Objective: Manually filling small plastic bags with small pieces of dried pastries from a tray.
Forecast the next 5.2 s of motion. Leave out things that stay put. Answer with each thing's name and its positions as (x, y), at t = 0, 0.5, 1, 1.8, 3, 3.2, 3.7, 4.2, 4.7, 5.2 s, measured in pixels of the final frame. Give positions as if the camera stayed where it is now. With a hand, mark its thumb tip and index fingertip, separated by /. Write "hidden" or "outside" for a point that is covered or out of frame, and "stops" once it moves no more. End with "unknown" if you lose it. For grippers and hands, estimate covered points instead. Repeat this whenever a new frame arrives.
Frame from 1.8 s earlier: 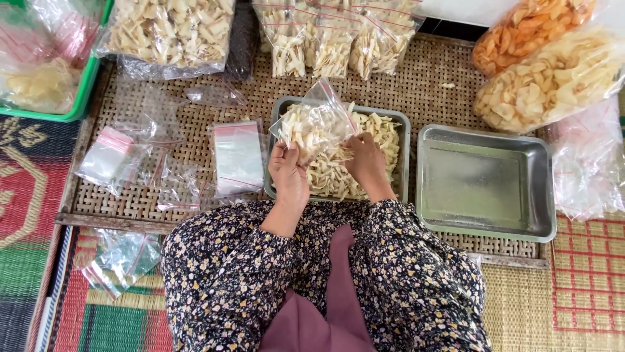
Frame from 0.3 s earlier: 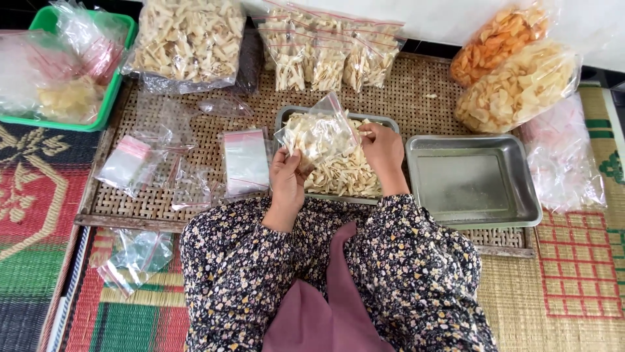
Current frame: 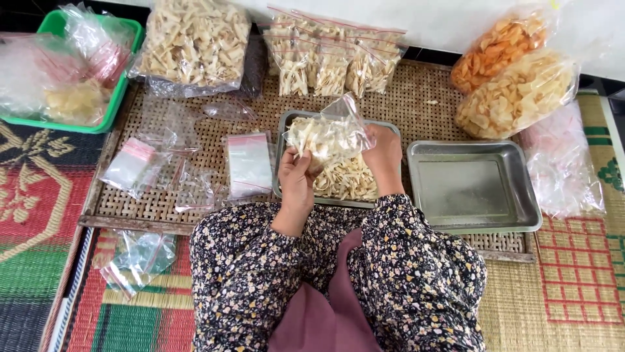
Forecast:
pale dried pastry strip: (367, 129) (369, 110) (375, 121) (358, 126) hidden hidden hidden hidden hidden hidden
pale dried pastry strip: hidden hidden hidden hidden hidden hidden hidden (363, 148) (373, 130) hidden
left hand: (305, 150)/(298, 152) (299, 143)/(298, 142) (301, 145)/(298, 143) (326, 133)/(320, 124) (331, 144)/(325, 143) (317, 140)/(312, 135) (310, 136)/(305, 132) (312, 145)/(307, 143) (318, 145)/(313, 140) (323, 144)/(319, 140)
right hand: (370, 140)/(362, 139) (380, 117)/(373, 113) (385, 128)/(380, 124) (366, 133)/(365, 128) (368, 137)/(361, 130) (379, 130)/(378, 121) (367, 167)/(363, 164) (365, 156)/(362, 146) (378, 133)/(379, 122) (374, 129)/(377, 120)

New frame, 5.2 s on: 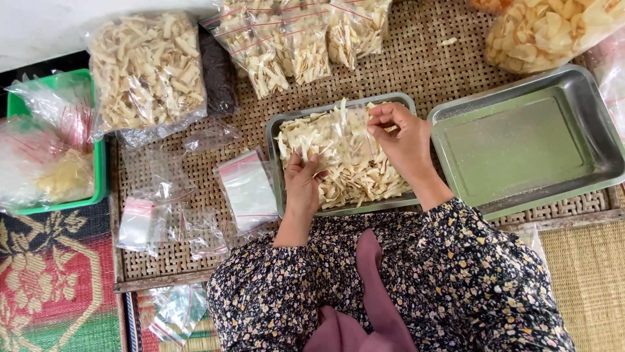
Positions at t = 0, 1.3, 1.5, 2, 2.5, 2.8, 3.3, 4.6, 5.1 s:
small clear zip bag of pastries: (330, 138) (319, 130) (319, 130) (322, 131) (321, 132) (324, 134) (335, 133) (314, 127) (321, 130)
pale dried pastry strip: hidden hidden (368, 144) (370, 117) (368, 119) (354, 129) hidden hidden hidden
left hand: (316, 154)/(311, 149) (304, 154)/(297, 146) (306, 154)/(298, 148) (312, 154)/(305, 147) (310, 155)/(302, 146) (318, 154)/(309, 143) (334, 160)/(328, 149) (312, 155)/(306, 149) (318, 157)/(314, 150)
right hand: (368, 128)/(369, 116) (369, 160)/(369, 157) (378, 143)/(372, 142) (375, 120)/(377, 112) (373, 121)/(375, 116) (362, 128)/(360, 126) (353, 139)/(354, 135) (363, 156)/(366, 149) (383, 120)/(379, 111)

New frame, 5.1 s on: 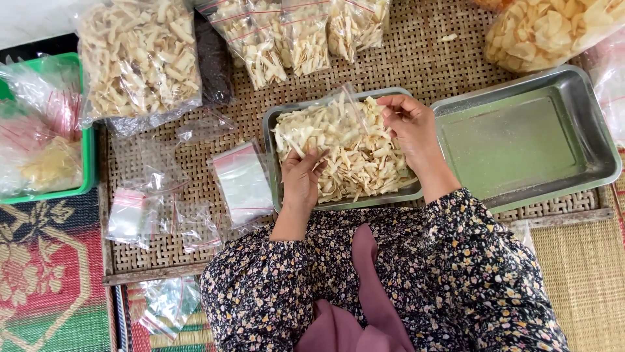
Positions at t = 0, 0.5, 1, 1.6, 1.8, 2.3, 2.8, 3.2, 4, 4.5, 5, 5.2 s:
small clear zip bag of pastries: (320, 123) (328, 126) (330, 127) (319, 121) (320, 120) (318, 122) (320, 121) (320, 123) (326, 128) (328, 129) stops
pale dried pastry strip: (378, 110) (360, 121) hidden hidden hidden hidden hidden hidden hidden hidden hidden hidden
pale dried pastry strip: hidden hidden hidden hidden hidden hidden (390, 106) (375, 113) hidden hidden hidden hidden
right hand: (384, 114)/(380, 105) (365, 124)/(368, 117) (361, 125)/(360, 116) (378, 160)/(378, 161) (380, 157)/(379, 161) (384, 150)/(381, 150) (390, 107)/(394, 103) (377, 112)/(381, 108) (364, 126)/(364, 122) stops

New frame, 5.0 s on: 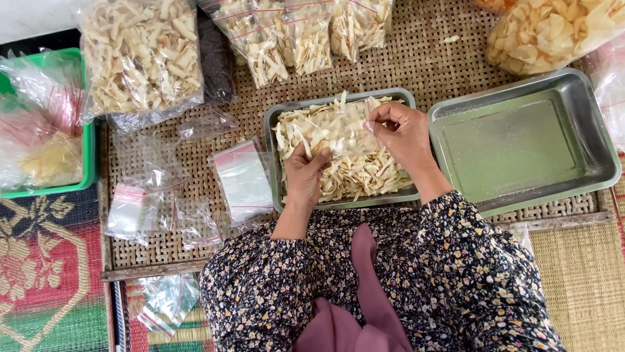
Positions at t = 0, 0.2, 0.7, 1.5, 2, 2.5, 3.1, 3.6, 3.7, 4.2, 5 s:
small clear zip bag of pastries: (332, 129) (332, 129) (331, 128) (331, 128) (331, 128) (329, 128) (325, 130) (332, 128) (330, 127) (313, 120) (318, 123)
left hand: (328, 150)/(319, 140) (329, 152)/(319, 142) (325, 147)/(320, 138) (318, 144)/(320, 140) (318, 144)/(317, 135) (315, 144)/(315, 136) (321, 148)/(320, 137) (328, 146)/(324, 141) (324, 146)/(321, 141) (297, 140)/(295, 137) (302, 142)/(300, 139)
right hand: (366, 124)/(367, 121) (366, 124)/(367, 120) (370, 117)/(372, 112) (372, 111)/(374, 109) (368, 120)/(369, 118) (367, 121)/(369, 118) (358, 137)/(360, 130) (358, 134)/(366, 123) (360, 126)/(368, 119) (372, 168)/(373, 166) (374, 118)/(375, 114)

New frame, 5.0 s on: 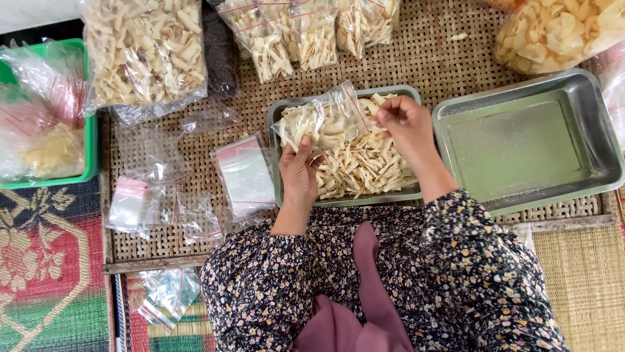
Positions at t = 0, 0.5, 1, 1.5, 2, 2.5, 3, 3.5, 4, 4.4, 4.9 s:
small clear zip bag of pastries: (322, 119) (325, 120) (330, 124) (308, 115) (306, 116) (313, 118) (320, 121) (322, 122) (326, 125) (331, 123) (320, 117)
pale dried pastry strip: hidden hidden hidden hidden hidden (363, 138) (380, 102) (377, 106) hidden hidden hidden
left hand: (306, 139)/(304, 136) (311, 140)/(310, 138) (321, 141)/(320, 137) (292, 136)/(289, 132) (291, 136)/(289, 133) (298, 137)/(295, 134) (305, 139)/(302, 135) (308, 140)/(305, 136) (320, 140)/(319, 136) (316, 140)/(317, 137) (300, 139)/(301, 134)
right hand: (379, 115)/(381, 111) (369, 120)/(373, 116) (361, 126)/(362, 121) (378, 150)/(387, 126) (363, 153)/(360, 146) (370, 138)/(368, 138) (390, 104)/(387, 100) (390, 107)/(390, 105) (358, 126)/(359, 123) (371, 118)/(366, 113) (359, 161)/(357, 143)

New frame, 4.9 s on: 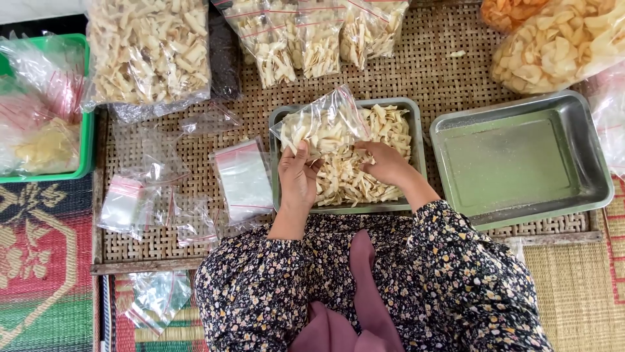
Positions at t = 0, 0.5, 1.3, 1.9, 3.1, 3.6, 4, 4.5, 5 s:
small clear zip bag of pastries: (321, 123) (323, 124) (327, 127) (328, 129) (328, 129) (336, 132) (332, 131) (332, 138) (333, 144)
pale dried pastry strip: hidden hidden (400, 107) (369, 120) (355, 127) (366, 117) (365, 115) (359, 130) (353, 141)
left hand: (301, 144)/(302, 139) (305, 143)/(306, 140) (307, 145)/(310, 143) (313, 146)/(315, 143) (317, 147)/(318, 141) (329, 156)/(324, 142) (328, 150)/(323, 126) (334, 152)/(329, 124) (337, 158)/(333, 129)
right hand: (358, 168)/(356, 150) (359, 158)/(360, 152) (394, 118)/(403, 96) (368, 124)/(382, 109) (366, 128)/(376, 120) (373, 119)/(383, 111) (373, 121)/(387, 110) (366, 128)/(376, 120) (362, 135)/(366, 125)

